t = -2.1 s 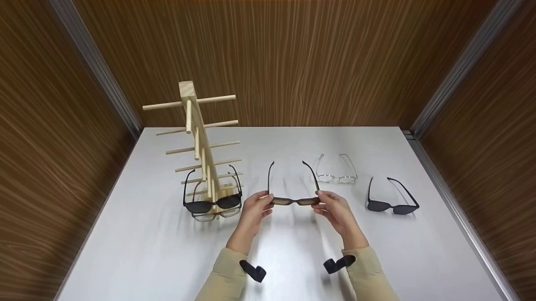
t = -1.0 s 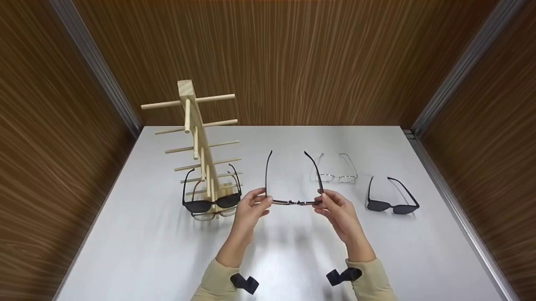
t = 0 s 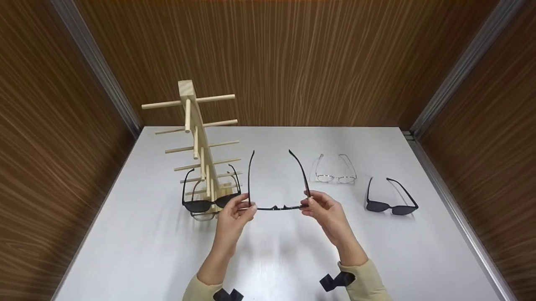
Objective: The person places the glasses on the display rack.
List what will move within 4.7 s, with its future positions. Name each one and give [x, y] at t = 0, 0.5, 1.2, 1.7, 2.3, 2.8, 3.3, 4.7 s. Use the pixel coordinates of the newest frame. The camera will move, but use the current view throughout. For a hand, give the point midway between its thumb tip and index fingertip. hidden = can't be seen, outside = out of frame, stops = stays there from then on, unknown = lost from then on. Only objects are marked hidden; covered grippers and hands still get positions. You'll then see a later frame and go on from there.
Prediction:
brown-tinted sunglasses: [280, 209] [268, 211] [249, 216] [235, 218] [217, 208] [213, 198] [209, 190] [208, 188]
left hand: [257, 199] [244, 203] [224, 210] [208, 214] [192, 202] [187, 193] [183, 185] [184, 183]
right hand: [311, 195] [298, 196] [279, 199] [265, 199] [250, 189] [245, 180] [239, 175] [237, 173]

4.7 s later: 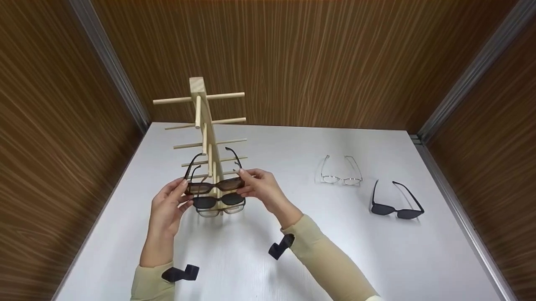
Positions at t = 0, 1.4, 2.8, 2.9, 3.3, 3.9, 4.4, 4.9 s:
left hand: [191, 179] [186, 186] [224, 217] [229, 218] [245, 222] [263, 222] [276, 216] [292, 208]
right hand: [244, 171] [254, 176] [277, 201] [279, 202] [286, 208] [300, 214] [318, 214] [338, 210]

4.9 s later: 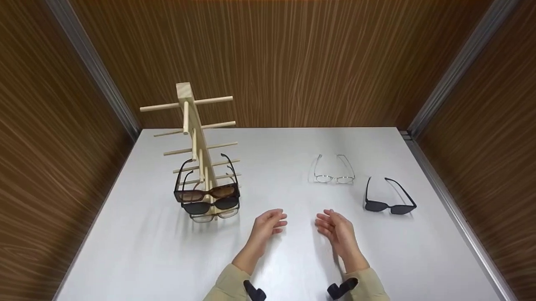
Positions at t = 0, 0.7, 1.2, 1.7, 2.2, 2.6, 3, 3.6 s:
left hand: [286, 210] [300, 196] [305, 184] [311, 172] [312, 167] [315, 167] [317, 170] [316, 177]
right hand: [332, 209] [352, 196] [358, 186] [361, 178] [364, 174] [362, 175] [360, 176] [347, 181]

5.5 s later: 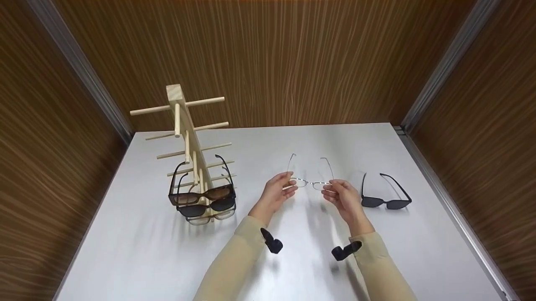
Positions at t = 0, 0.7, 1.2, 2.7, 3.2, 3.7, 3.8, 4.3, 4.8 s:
thin silver wire-frame glasses: [310, 182] [308, 185] [303, 189] [286, 196] [271, 197] [251, 199] [247, 199] [223, 197] [207, 188]
left hand: [296, 172] [292, 175] [287, 178] [266, 187] [249, 190] [227, 193] [222, 193] [197, 192] [181, 183]
right hand: [335, 180] [335, 180] [331, 185] [318, 187] [303, 184] [284, 184] [280, 183] [258, 178] [243, 172]

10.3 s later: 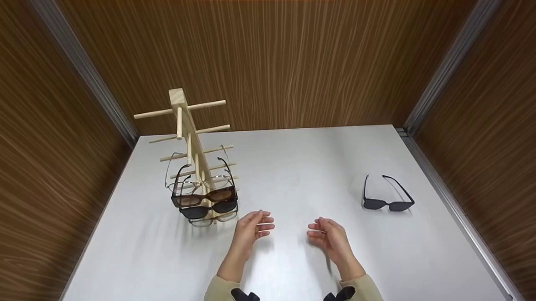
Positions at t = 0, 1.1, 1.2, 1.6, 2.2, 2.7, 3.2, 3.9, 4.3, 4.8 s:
left hand: [271, 211] [290, 212] [293, 213] [308, 212] [325, 210] [338, 201] [351, 200] [361, 195] [365, 196] [367, 197]
right hand: [322, 218] [360, 222] [364, 222] [383, 220] [406, 216] [415, 211] [419, 208] [416, 202] stops

